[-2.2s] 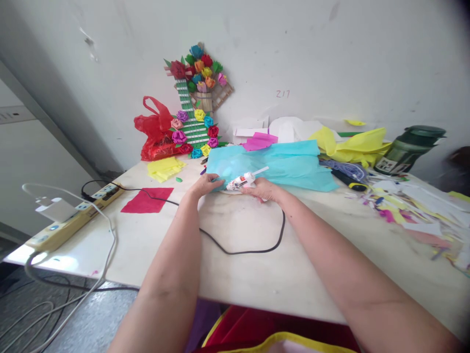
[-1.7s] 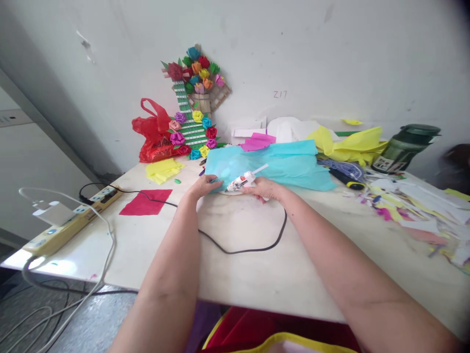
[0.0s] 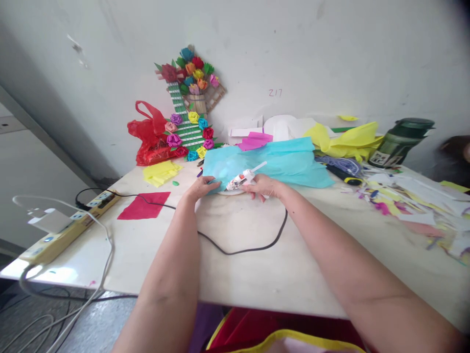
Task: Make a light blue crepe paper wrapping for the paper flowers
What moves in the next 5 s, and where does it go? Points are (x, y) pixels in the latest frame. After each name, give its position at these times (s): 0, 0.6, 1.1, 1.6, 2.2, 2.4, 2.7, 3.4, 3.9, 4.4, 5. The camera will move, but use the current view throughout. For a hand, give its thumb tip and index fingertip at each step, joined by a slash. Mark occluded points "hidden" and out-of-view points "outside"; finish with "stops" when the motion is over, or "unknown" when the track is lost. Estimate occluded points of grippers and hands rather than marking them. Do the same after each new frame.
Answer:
white hot glue gun: (242, 179) (240, 180) (243, 180) (245, 179) (246, 178) (249, 177) (252, 176) (249, 177) (253, 176) (248, 178) (255, 175)
right hand: (238, 189)/(244, 192) (235, 190)/(240, 190) (240, 190)/(247, 191) (241, 189)/(247, 190) (242, 188)/(247, 189) (245, 188)/(250, 188) (249, 186)/(255, 187) (246, 186)/(253, 189) (250, 186)/(255, 186) (246, 187)/(250, 187) (252, 185)/(255, 184)

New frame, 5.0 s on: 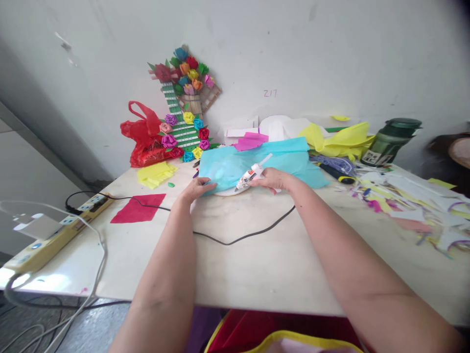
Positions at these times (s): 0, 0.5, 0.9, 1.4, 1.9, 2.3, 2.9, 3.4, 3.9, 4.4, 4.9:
white hot glue gun: (250, 176) (246, 177) (249, 176) (250, 160) (252, 157) (252, 156) (253, 164) (254, 148) (250, 156) (248, 155) (252, 154)
left hand: (217, 186)/(208, 189) (217, 185)/(207, 189) (217, 186)/(207, 189) (217, 189)/(210, 190) (217, 180)/(216, 190) (220, 190)/(216, 193) (222, 192)/(217, 194) (221, 192)/(215, 193) (231, 182)/(231, 185) (234, 184)/(234, 184) (238, 190)/(241, 188)
right hand: (248, 185)/(251, 184) (243, 186)/(247, 187) (247, 185)/(254, 187) (248, 174)/(252, 176) (245, 169)/(245, 169) (245, 168)/(245, 168) (250, 176)/(250, 177) (247, 161)/(246, 162) (245, 168)/(243, 168) (240, 167)/(239, 167) (243, 165)/(245, 164)

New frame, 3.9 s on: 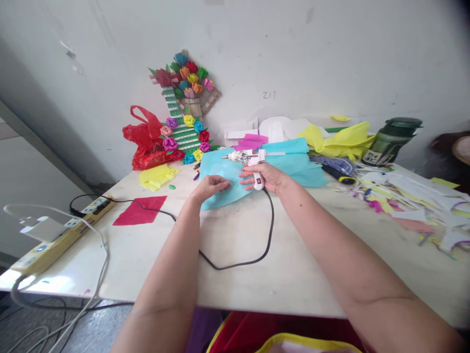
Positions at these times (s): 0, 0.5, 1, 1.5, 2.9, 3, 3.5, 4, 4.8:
white hot glue gun: (250, 158) (247, 157) (252, 155) (252, 156) (247, 168) (247, 168) (247, 169) (248, 168) (251, 166)
left hand: (231, 184)/(231, 186) (233, 185)/(234, 186) (238, 192)/(241, 190) (239, 193)/(242, 190) (225, 192)/(208, 171) (225, 192)/(209, 171) (219, 189)/(203, 173) (227, 190)/(211, 169) unknown
right hand: (244, 169)/(243, 169) (239, 169)/(239, 169) (243, 166)/(244, 166) (244, 167)/(245, 167) (240, 178)/(241, 177) stops

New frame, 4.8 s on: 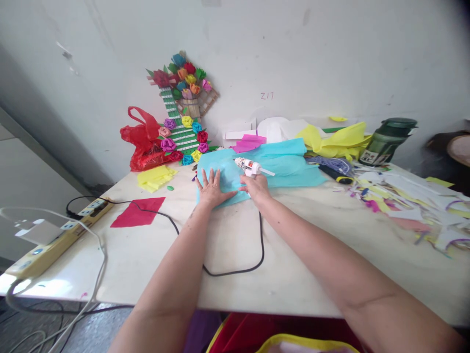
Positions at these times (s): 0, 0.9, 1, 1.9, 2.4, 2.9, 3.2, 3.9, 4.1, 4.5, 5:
white hot glue gun: (250, 167) (257, 156) stops
right hand: (240, 177)/(241, 176) (246, 167)/(248, 166) stops

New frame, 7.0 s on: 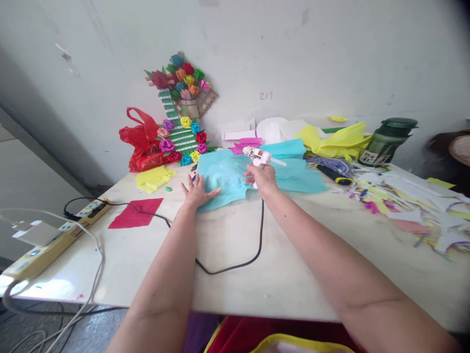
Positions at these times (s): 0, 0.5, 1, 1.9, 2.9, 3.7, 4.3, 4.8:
white hot glue gun: (258, 155) (264, 150) (266, 149) (269, 148) (273, 146) (275, 144) (275, 140) (268, 145)
light blue crepe paper sheet: (261, 172) (259, 171) (257, 172) (254, 170) (251, 171) (249, 170) (259, 180) (257, 183)
left hand: (217, 190)/(202, 176) (250, 196)/(248, 170) (247, 196)/(254, 183) (249, 186)/(252, 180) (242, 181)/(248, 170) (240, 179)/(244, 172) (247, 188)/(255, 182) (246, 189)/(254, 185)
right hand: (247, 166)/(249, 166) (252, 161)/(253, 161) (254, 160)/(255, 160) (256, 160)/(259, 160) (259, 157)/(260, 158) (260, 156)/(262, 156) (257, 151)/(258, 152) (255, 156)/(255, 158)

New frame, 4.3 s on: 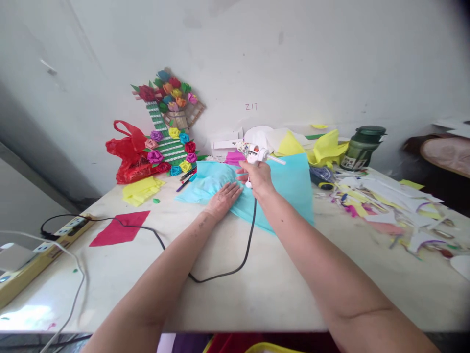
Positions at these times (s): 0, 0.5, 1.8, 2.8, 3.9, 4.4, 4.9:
white hot glue gun: (253, 152) (249, 156) (187, 172) (156, 201) stops
light blue crepe paper sheet: (246, 188) (245, 192) (258, 189) (258, 188) (251, 174) (250, 154) (247, 157)
left hand: (234, 197)/(243, 191) (234, 198)/(242, 193) (192, 192)/(192, 195) (157, 207)/(149, 199) (228, 185)/(228, 193) (221, 173)/(221, 180) (225, 177)/(218, 162)

